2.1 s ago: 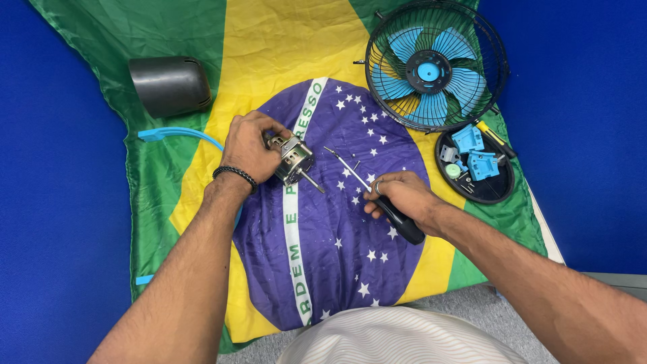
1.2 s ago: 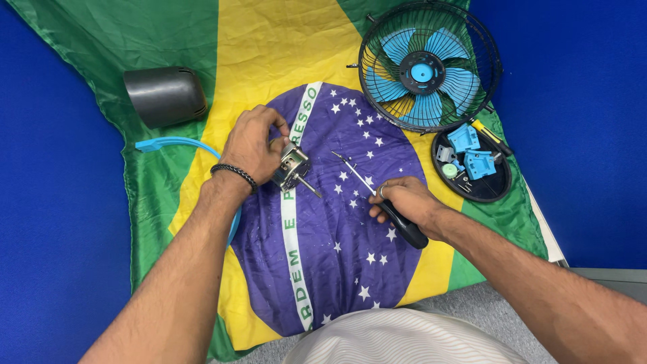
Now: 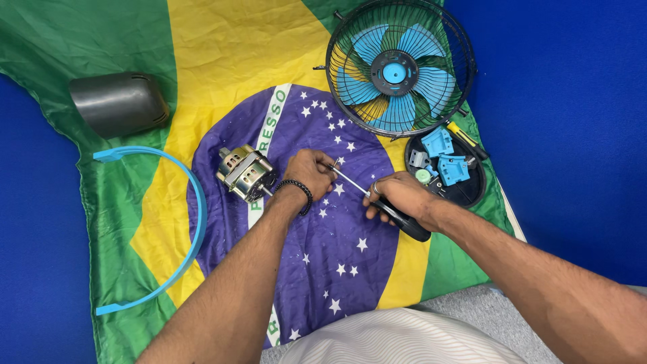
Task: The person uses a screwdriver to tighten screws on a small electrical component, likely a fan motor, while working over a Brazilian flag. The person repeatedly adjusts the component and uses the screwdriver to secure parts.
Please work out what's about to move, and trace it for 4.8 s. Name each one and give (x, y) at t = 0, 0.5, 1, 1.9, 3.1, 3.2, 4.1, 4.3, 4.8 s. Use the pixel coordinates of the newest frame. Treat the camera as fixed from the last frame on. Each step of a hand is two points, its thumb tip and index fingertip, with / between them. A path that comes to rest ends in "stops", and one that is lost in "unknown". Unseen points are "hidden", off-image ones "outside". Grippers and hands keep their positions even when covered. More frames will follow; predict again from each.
small metal fan motor: (247, 173) (247, 173) (247, 173) (247, 173) (257, 164) (251, 167) (263, 169) (263, 151) (241, 169)
black-handled screwdriver: (388, 208) (390, 209) (390, 205) (344, 193) (339, 198) (333, 205) (335, 220) (331, 208) (310, 220)
left hand: (334, 178)/(336, 168) (333, 180)/(339, 173) (325, 183)/(330, 171) (292, 146)/(295, 139) (267, 149)/(255, 137) (269, 174)/(238, 144) (272, 185)/(247, 156) (272, 163)/(237, 122) (251, 192)/(231, 152)
right hand: (372, 196)/(366, 204) (373, 195)/(367, 206) (375, 188)/(368, 199) (332, 170)/(324, 178) (323, 181)/(326, 183) (316, 189)/(321, 190) (326, 208)/(322, 200) (319, 196)/(316, 189) (298, 209)/(289, 205)

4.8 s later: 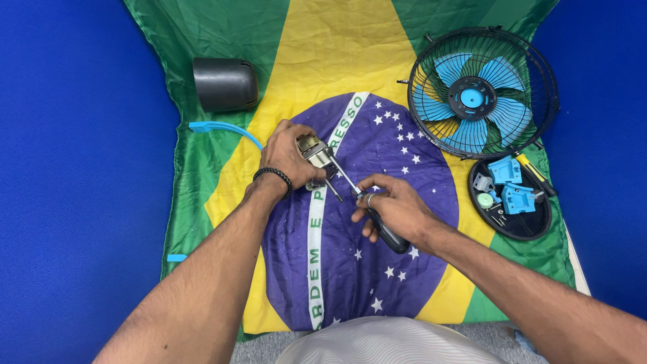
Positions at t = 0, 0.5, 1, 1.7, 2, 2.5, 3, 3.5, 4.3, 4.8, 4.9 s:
small metal fan motor: (314, 155) (314, 163) (314, 163) (313, 163) (313, 163) (315, 165) stops
black-handled screwdriver: (372, 212) (366, 213) (371, 207) (366, 205) (360, 210) (353, 218) (365, 216) (364, 216) (368, 215) (365, 216) (370, 213)
left hand: (322, 176)/(312, 136) (318, 183)/(317, 145) (316, 185)/(319, 146) (316, 178)/(319, 144) (314, 177)/(318, 146) (313, 183)/(319, 148) (316, 189)/(318, 152) stops
right hand: (364, 199)/(355, 195) (356, 203)/(350, 195) (376, 198)/(362, 215) (364, 191)/(352, 211) (354, 196)/(351, 218) (338, 218)/(352, 214) (364, 199)/(349, 204) (353, 216)/(347, 208) (360, 211)/(363, 208) (365, 202)/(354, 212) (356, 206)/(353, 214)

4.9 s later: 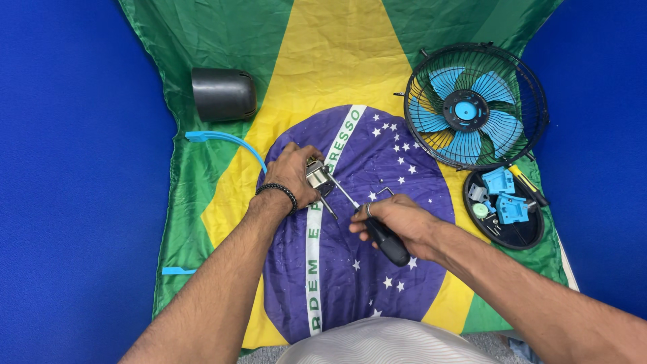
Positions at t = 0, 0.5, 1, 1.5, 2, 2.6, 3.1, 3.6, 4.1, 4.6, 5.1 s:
right hand: (358, 215)/(354, 222) (363, 206)/(358, 220) (356, 223)/(363, 211) (351, 215)/(347, 222) (355, 229)/(357, 215) (354, 219)/(349, 227) (354, 230)/(355, 217) (350, 227)/(350, 225) (361, 210)/(352, 216) (353, 228)/(357, 218) (362, 214)/(355, 221)

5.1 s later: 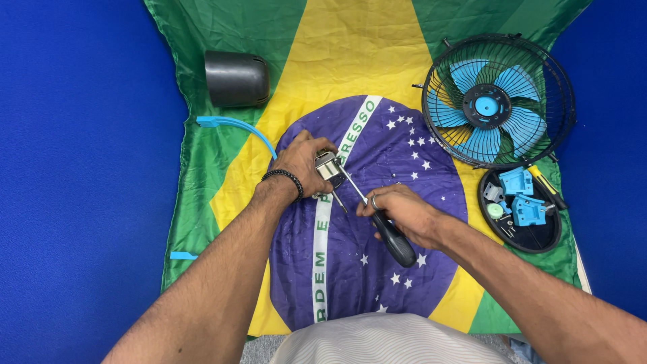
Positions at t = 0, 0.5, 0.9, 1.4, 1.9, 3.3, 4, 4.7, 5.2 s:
right hand: (367, 209)/(359, 216) (376, 206)/(360, 214) (364, 210)/(356, 213) (356, 215)/(365, 205) (362, 213)/(359, 208) (363, 196)/(354, 207) (349, 206)/(352, 210) (345, 216)/(346, 204) (368, 217)/(354, 212)

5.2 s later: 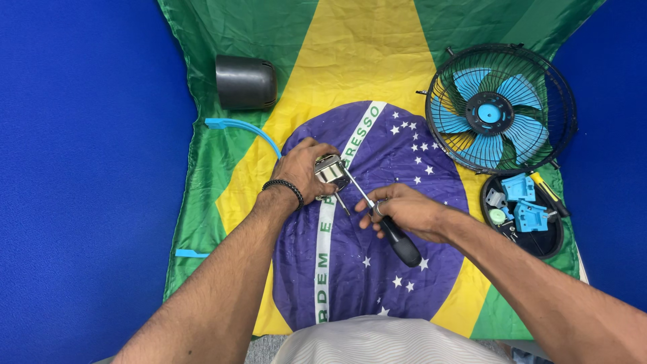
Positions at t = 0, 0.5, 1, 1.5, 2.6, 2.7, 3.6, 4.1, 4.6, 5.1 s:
right hand: (373, 219)/(359, 213) (363, 217)/(362, 208) (374, 219)/(366, 210) (362, 221)/(367, 207) (363, 220)/(373, 210) (363, 215)/(370, 212) (356, 211)/(356, 216) (357, 220)/(359, 213) (375, 195)/(356, 208) (350, 224)/(357, 207)

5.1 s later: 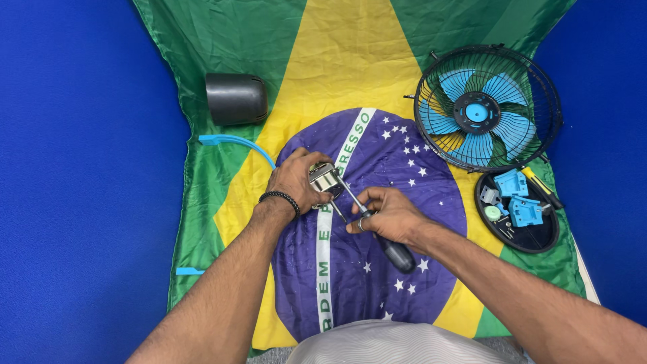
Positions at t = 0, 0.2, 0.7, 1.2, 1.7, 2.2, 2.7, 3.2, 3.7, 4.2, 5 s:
black-handled screwdriver: (376, 226) (381, 225) (381, 225) (385, 225) (378, 207) (365, 196) (366, 195) (402, 213) (444, 213) (448, 205) (448, 205)
thin metal screw: hidden hidden hidden hidden hidden hidden hidden (375, 192) (407, 193) hidden hidden
left hand: (328, 203)/(329, 164) (329, 204)/(329, 165) (329, 205)/(329, 166) (330, 203)/(330, 163) (330, 203)/(328, 162) (333, 207)/(329, 165) (334, 185)/(328, 167) (322, 165)/(327, 164) (382, 163)/(385, 164) (415, 189)/(416, 184) (410, 180)/(416, 176)
right hand: (347, 232)/(353, 214) (365, 221)/(360, 214) (360, 219)/(360, 212) (372, 214)/(365, 213) (353, 189)/(351, 189) (337, 179)/(338, 181) (343, 179)/(344, 183) (382, 194)/(381, 198) (427, 200)/(427, 197) (428, 191)/(429, 189) (431, 193)/(435, 187)

